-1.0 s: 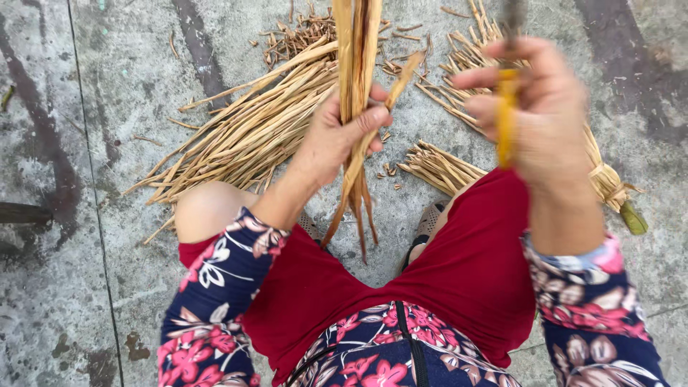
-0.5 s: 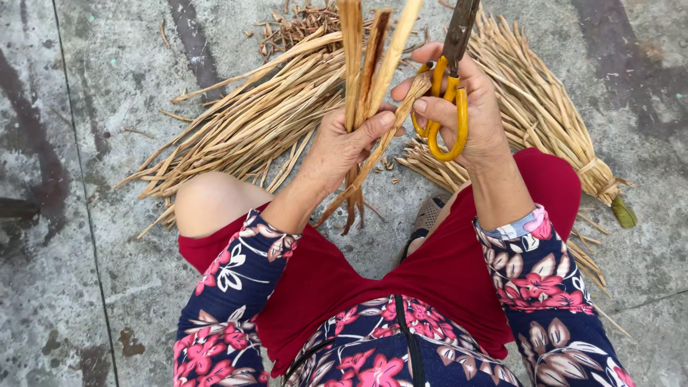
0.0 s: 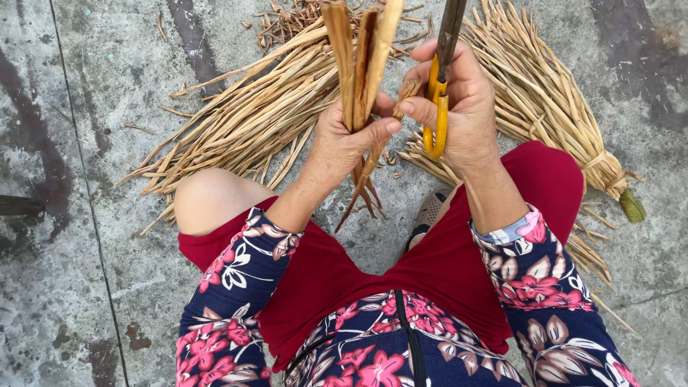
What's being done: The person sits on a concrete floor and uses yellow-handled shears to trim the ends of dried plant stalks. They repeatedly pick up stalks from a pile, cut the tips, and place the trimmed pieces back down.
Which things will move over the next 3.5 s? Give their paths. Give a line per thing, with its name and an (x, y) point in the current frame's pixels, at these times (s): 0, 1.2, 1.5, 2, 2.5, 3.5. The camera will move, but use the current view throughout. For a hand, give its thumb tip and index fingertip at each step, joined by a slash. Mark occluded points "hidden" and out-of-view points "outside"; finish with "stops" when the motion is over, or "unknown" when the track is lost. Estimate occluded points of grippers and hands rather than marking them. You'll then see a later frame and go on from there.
yellow-handled shears: (441, 77) (433, 86) (406, 111) (386, 126) (384, 125) (457, 84)
small bunch of dried stalks: (358, 111) (355, 118) (335, 107) (329, 110) (328, 111) (374, 134)
left hand: (393, 121)/(390, 105) (379, 115)/(384, 107) (353, 94)/(355, 86) (348, 92)/(348, 86) (350, 94)/(350, 92) (379, 125)/(408, 130)
right hand: (399, 105)/(420, 57) (400, 100)/(415, 60) (368, 132)/(395, 74) (352, 151)/(383, 93) (357, 141)/(376, 106) (416, 98)/(434, 59)

